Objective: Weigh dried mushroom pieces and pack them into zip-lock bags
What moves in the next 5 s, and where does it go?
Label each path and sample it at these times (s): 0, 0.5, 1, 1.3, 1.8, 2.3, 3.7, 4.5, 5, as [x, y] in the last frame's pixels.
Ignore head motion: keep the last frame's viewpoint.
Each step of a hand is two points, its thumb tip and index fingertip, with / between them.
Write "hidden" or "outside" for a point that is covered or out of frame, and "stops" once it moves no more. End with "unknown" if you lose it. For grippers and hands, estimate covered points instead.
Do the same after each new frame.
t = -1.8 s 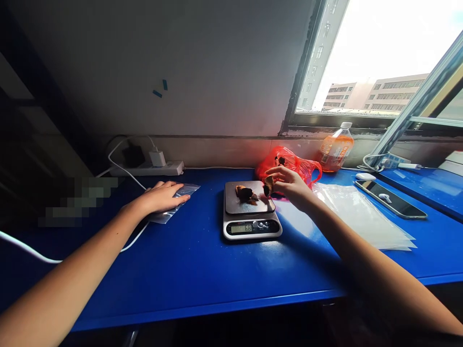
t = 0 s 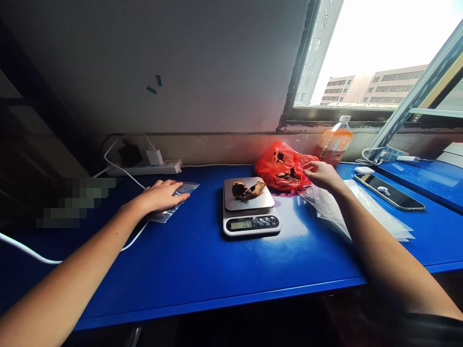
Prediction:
clear zip-lock bag: [362, 207] [350, 207] [344, 207] [343, 205] [276, 177] [210, 231] [207, 246] [201, 237] [199, 257]
left hand: [190, 195]/[181, 182] [189, 195]/[182, 182] [189, 195]/[182, 182] [190, 195]/[182, 182] [192, 179]/[189, 167] [216, 194]/[222, 188] [221, 201]/[227, 197] [226, 208]/[231, 210] [226, 214]/[229, 219]

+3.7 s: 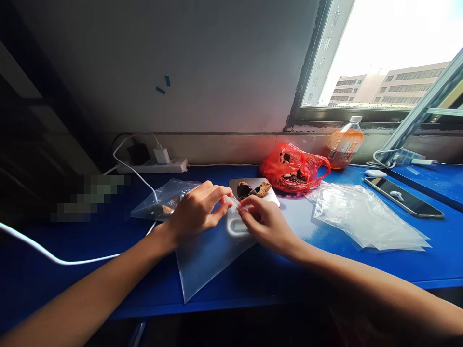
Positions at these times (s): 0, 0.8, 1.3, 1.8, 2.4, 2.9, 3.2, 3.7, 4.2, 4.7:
clear zip-lock bag: [211, 247] [206, 238] [204, 258] [212, 256] [211, 251] [211, 250] [209, 246] [211, 241] [205, 242] [223, 235]
left hand: [226, 202]/[231, 198] [230, 208]/[235, 210] [231, 214]/[233, 220] [236, 216]/[237, 216] [237, 215]/[239, 216] [236, 213]/[239, 217] [236, 212]/[237, 218] [232, 209]/[235, 218] [230, 211]/[235, 217] [233, 269]/[255, 202]
right hand: [240, 214]/[240, 217] [232, 211]/[241, 225] [231, 220]/[240, 215] [238, 218]/[243, 212] [240, 216]/[247, 214] [239, 221]/[246, 213] [233, 218]/[246, 213] [243, 220]/[241, 217] [231, 238]/[235, 225] [233, 246]/[238, 222]

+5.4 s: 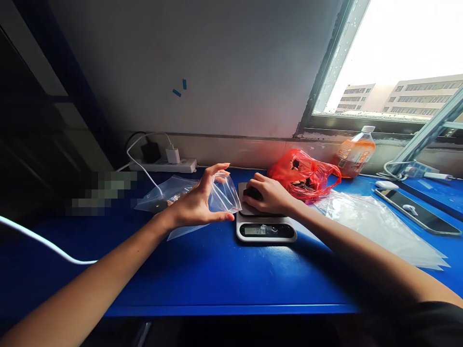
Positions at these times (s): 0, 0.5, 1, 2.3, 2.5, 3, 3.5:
dark curled dried mushroom piece: [252, 194] [228, 169] hidden [196, 255] [195, 263] [191, 262] [182, 242]
long brown dried mushroom piece: [258, 172] [242, 152] hidden [225, 225] [228, 233] [228, 237] [218, 220]
clear zip-lock bag: [213, 202] [214, 199] [207, 192] [211, 234] [211, 243] [208, 246] [199, 226]
left hand: [232, 221]/[228, 166] [237, 216]/[219, 158] [237, 204]/[209, 155] [218, 182]/[213, 185] [222, 186]/[218, 193] [226, 190]/[228, 193] [216, 173]/[217, 178]
right hand: [246, 200]/[247, 195] [231, 143]/[236, 165] [224, 169]/[228, 172] [256, 212]/[254, 198] [242, 203]/[247, 186] [234, 198]/[236, 188] [241, 199]/[246, 191]

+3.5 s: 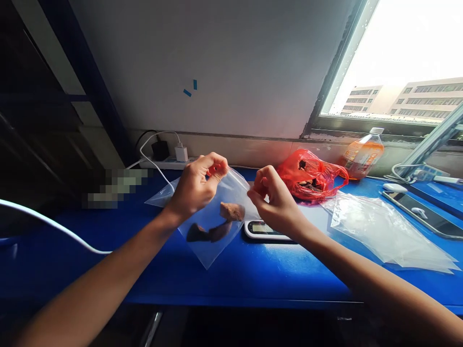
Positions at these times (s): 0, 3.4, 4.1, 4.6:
clear zip-lock bag: [215, 218] [197, 183] stops
broad tan dried mushroom piece: hidden [326, 173] [274, 190] [271, 189]
curled tan dried mushroom piece: hidden [331, 170] [279, 193] [275, 200]
left hand: [228, 170]/[228, 174] [236, 194]/[238, 189] [240, 200]/[243, 195] [240, 201]/[243, 195]
right hand: [251, 195]/[256, 188] [337, 156]/[344, 155] [278, 180]/[281, 182] [281, 172]/[277, 180]

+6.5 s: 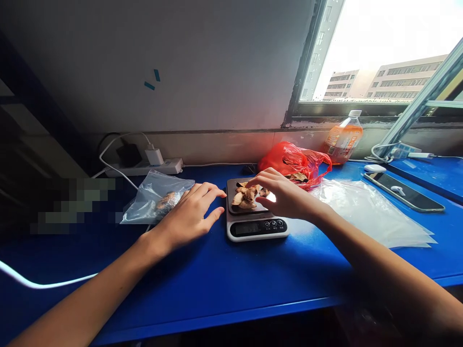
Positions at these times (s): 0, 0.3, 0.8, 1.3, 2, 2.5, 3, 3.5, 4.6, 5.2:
curled tan dried mushroom piece: [245, 199] [236, 196] [213, 185] [207, 182] [207, 181] [207, 182] [209, 183] stops
small dried mushroom piece: [263, 193] [263, 193] [263, 193] [263, 193] [269, 187] [315, 156] hidden hidden hidden hidden
dark round dried mushroom piece: hidden hidden hidden hidden hidden hidden hidden hidden [312, 156] [268, 193]
left hand: [222, 208]/[226, 199] [225, 204]/[226, 187] [217, 197]/[220, 179] [210, 194]/[212, 176] [212, 193]/[211, 173] [212, 193]/[213, 174] stops
right hand: [259, 198]/[247, 192] [251, 191]/[251, 198] [281, 167]/[275, 167] [284, 176]/[277, 174] [270, 190]/[271, 189] [313, 159]/[316, 155] [293, 169]/[307, 179] [298, 175]/[282, 167] [311, 158]/[310, 153] [270, 194]/[266, 189]

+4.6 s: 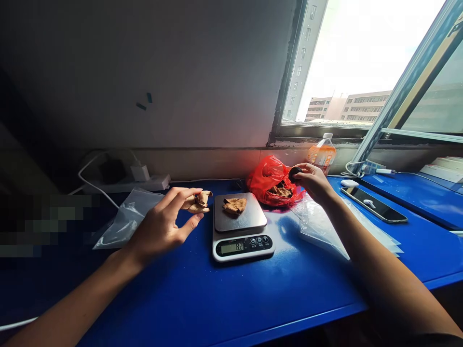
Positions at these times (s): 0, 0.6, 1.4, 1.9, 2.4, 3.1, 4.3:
curled tan dried mushroom piece: [198, 201] [200, 202] [201, 203] [210, 213] [220, 221] [212, 212] hidden
dark round dried mushroom piece: [294, 174] [255, 210] [252, 213] [252, 213] [252, 213] [252, 213] hidden
left hand: [201, 213]/[203, 194] [201, 213]/[204, 194] [202, 214]/[204, 196] [207, 223]/[214, 203] [220, 236]/[222, 202] [209, 225]/[213, 209] [269, 203]/[267, 206]
right hand: [294, 176]/[293, 171] [256, 212]/[253, 206] [261, 191]/[262, 192] [250, 204]/[248, 196] [223, 237]/[222, 225] [252, 214]/[249, 199] [288, 176]/[287, 174]

